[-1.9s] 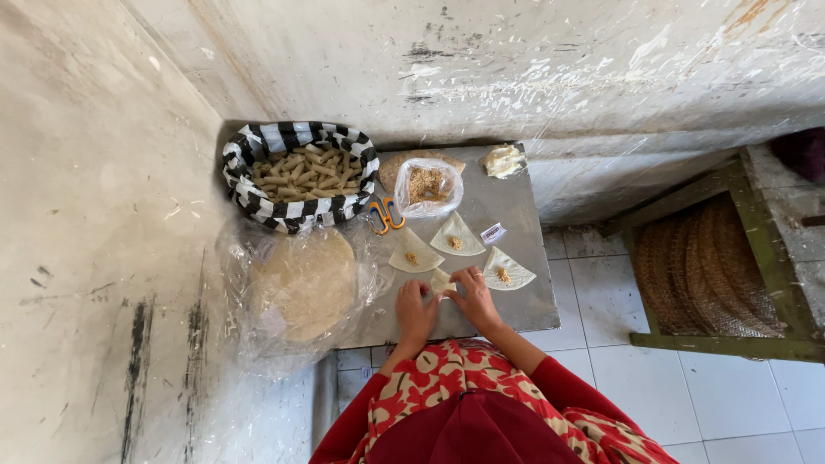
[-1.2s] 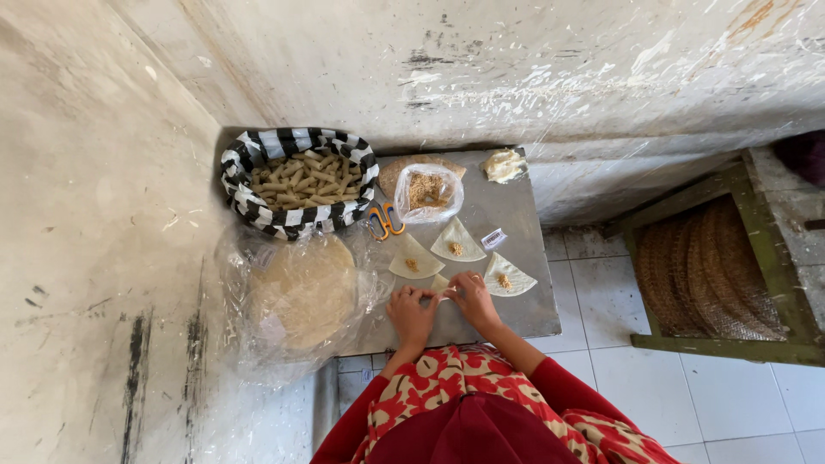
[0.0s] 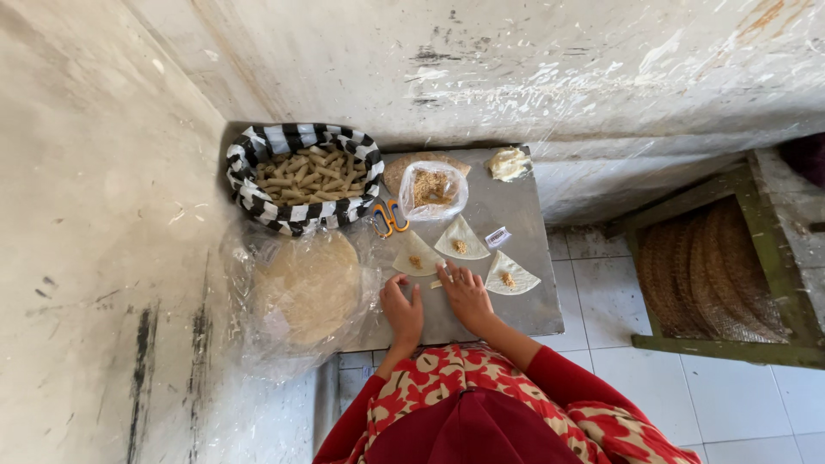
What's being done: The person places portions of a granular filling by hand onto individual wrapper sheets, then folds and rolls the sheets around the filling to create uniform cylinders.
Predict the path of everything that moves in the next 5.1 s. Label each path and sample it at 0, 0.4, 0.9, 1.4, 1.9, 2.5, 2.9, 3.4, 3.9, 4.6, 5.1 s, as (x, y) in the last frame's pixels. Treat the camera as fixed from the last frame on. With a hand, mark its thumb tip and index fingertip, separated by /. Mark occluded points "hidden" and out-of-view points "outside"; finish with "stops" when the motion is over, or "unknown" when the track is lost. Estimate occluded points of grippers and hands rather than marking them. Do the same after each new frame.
triangular wrapper with filling: (438, 284) (433, 283) (296, 164) hidden hidden hidden hidden hidden hidden hidden hidden
small white and purple scoop: (498, 237) (498, 237) (498, 237) (498, 237) (498, 237) (496, 234) (453, 195) (431, 187) (438, 190) (425, 267) (433, 268)
left hand: (417, 287)/(404, 276) (400, 274)/(388, 261) (396, 266)/(390, 266) (401, 278)/(396, 270) stops
right hand: (457, 293)/(443, 264) (444, 288)/(438, 271) (397, 197)/(398, 187) (474, 252)/(473, 246) (439, 270)/(445, 261) (507, 229)/(505, 221) (461, 196)/(462, 192) (434, 182)/(433, 183) (441, 189)/(441, 189) (433, 265)/(434, 263) (441, 267)/(440, 266)

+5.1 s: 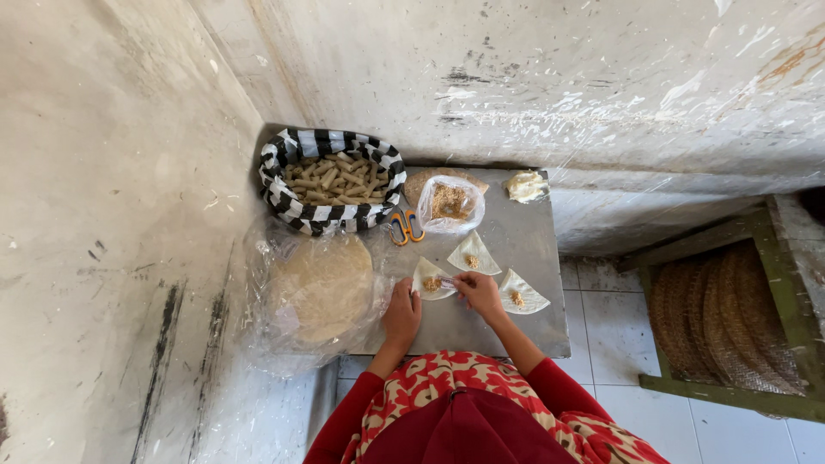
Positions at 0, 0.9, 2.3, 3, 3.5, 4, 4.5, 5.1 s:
small white and purple scoop: (447, 282) (495, 264) (527, 268) stops
left hand: (416, 293)/(410, 280) (416, 294)/(411, 282) (418, 298)/(411, 287) (423, 310)/(414, 289) (421, 310)/(422, 298) (421, 304)/(421, 300) (418, 286)/(416, 282) (423, 294)/(418, 287)
right hand: (455, 282)/(454, 281) (501, 268)/(500, 267) (459, 284)/(462, 272) (434, 303)/(431, 288) (436, 295)/(436, 290) (428, 306)/(430, 290) (433, 291)/(432, 279) (430, 287)/(429, 281)

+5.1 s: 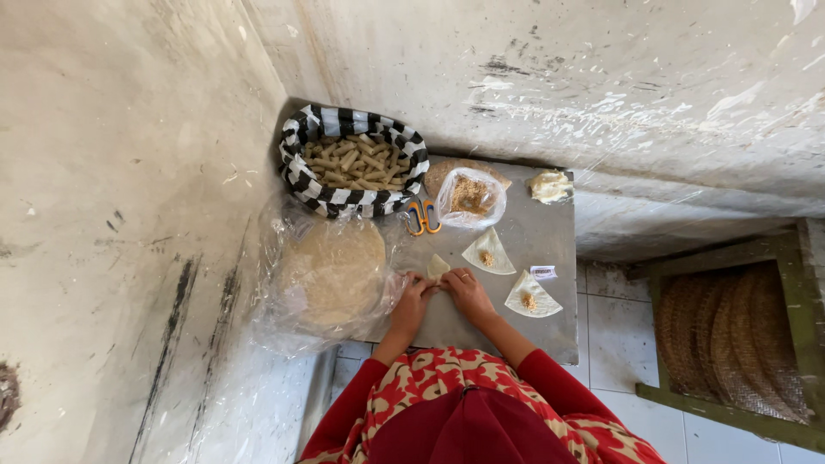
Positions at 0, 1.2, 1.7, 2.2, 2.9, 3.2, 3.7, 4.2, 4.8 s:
triangular wrapper with filling: (437, 272) (436, 276) (444, 296) (438, 288) (411, 203) hidden hidden hidden hidden
left hand: (438, 291)/(433, 283) (431, 280)/(427, 276) (442, 303)/(435, 300) (431, 293)/(427, 276) (441, 297)/(434, 279) (461, 282)/(455, 270) (478, 258)/(472, 253) (473, 279)/(472, 264) (473, 284)/(477, 270)
right hand: (445, 284)/(445, 278) (443, 285)/(444, 279) (452, 298)/(452, 295) (459, 301)/(448, 275) (435, 218)/(435, 198) (512, 223)/(514, 219) (505, 271)/(512, 262) (493, 280)/(498, 262) (483, 292)/(484, 273)

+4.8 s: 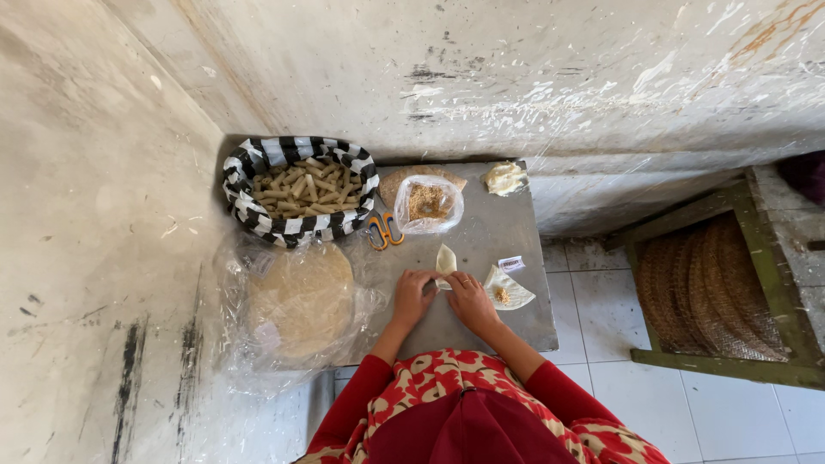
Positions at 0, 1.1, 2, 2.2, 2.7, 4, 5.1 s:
triangular wrapper with filling: (505, 291) (505, 291) (505, 291) (505, 291) (505, 291) (499, 289) (468, 300)
left hand: (437, 290)/(438, 275) (439, 278)/(435, 273) (437, 270)/(432, 268) (436, 279)/(429, 278) (422, 277)/(408, 265) (479, 298)/(466, 284) (459, 315)/(451, 299)
right hand: (448, 296)/(445, 276) (450, 276)/(449, 271) (449, 268)/(450, 265) (449, 276)/(455, 270) (449, 272)/(440, 247) (520, 267)/(521, 263) (478, 311)/(482, 297)

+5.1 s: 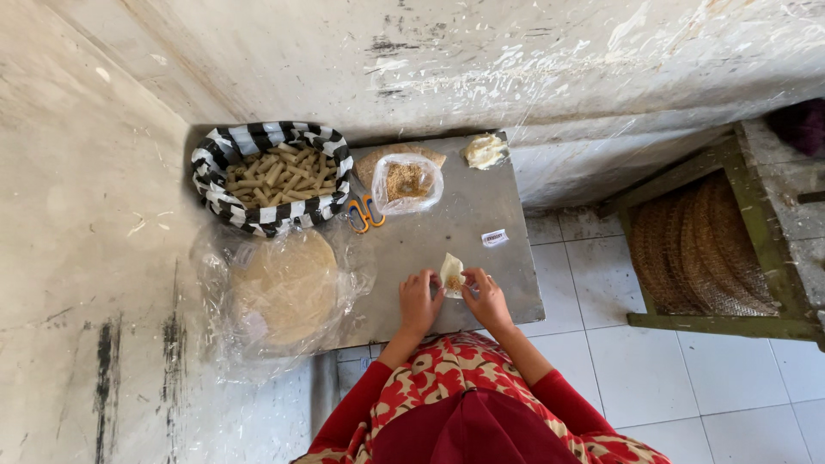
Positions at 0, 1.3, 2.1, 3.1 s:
triangular wrapper with filling: (452, 276) (450, 270) (449, 271) (435, 279)
left hand: (444, 291)/(435, 276) (444, 277)/(442, 275) (447, 279)/(442, 275) (427, 284)/(416, 270)
right hand: (463, 286)/(466, 272) (460, 278)/(460, 270) (459, 280)/(457, 275) (456, 287)/(441, 262)

